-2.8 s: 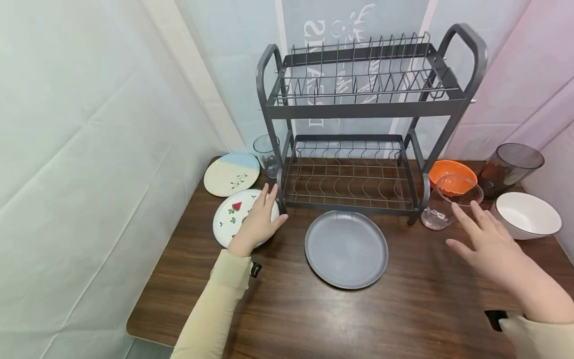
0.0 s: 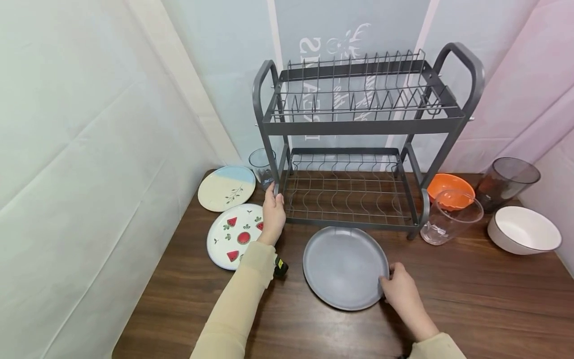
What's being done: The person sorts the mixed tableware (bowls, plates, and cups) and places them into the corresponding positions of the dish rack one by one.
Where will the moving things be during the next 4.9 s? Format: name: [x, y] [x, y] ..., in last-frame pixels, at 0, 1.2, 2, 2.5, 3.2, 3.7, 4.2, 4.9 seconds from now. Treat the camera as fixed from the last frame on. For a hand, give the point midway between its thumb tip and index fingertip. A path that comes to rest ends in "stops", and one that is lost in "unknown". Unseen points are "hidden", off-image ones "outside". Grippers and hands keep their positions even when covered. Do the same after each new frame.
gray round plate: [345, 268] [346, 269] [343, 268] [344, 273] [343, 277] [348, 271] [357, 263] [386, 240]
right hand: [393, 277] [390, 290] [380, 288] [383, 289] [384, 291] [390, 286] [400, 279] [426, 261]

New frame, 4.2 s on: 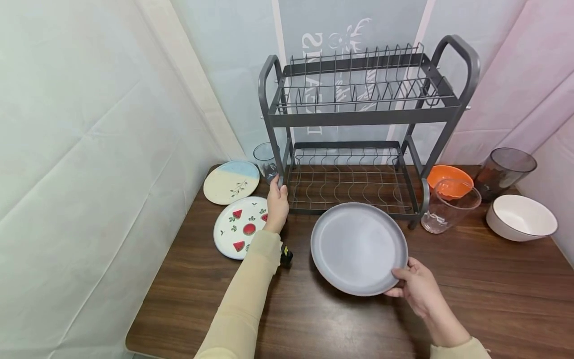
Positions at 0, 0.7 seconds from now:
gray round plate: [359, 249] [386, 226]
right hand: [400, 265] [425, 247]

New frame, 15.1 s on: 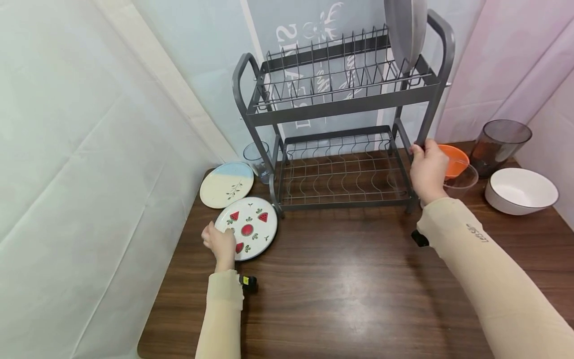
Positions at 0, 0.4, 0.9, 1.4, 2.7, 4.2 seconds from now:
white watermelon-pattern plate: [247, 229] [246, 229] [245, 230] [241, 234] [245, 238] [294, 224]
left hand: [222, 228] [216, 244] [215, 251] [209, 255] [211, 255] [258, 230]
right hand: [422, 142] [422, 143] [422, 143] [422, 143] [429, 143] [328, 236]

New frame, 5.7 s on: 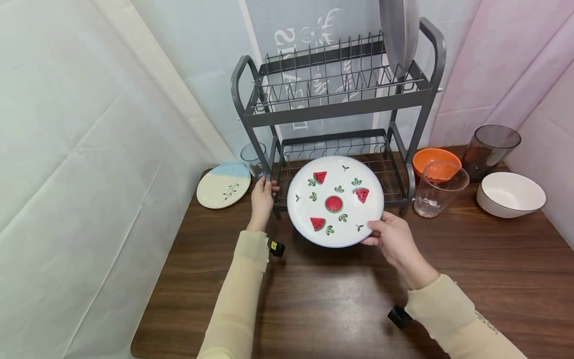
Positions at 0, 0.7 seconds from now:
white watermelon-pattern plate: [335, 202] [343, 179]
right hand: [375, 218] [384, 195]

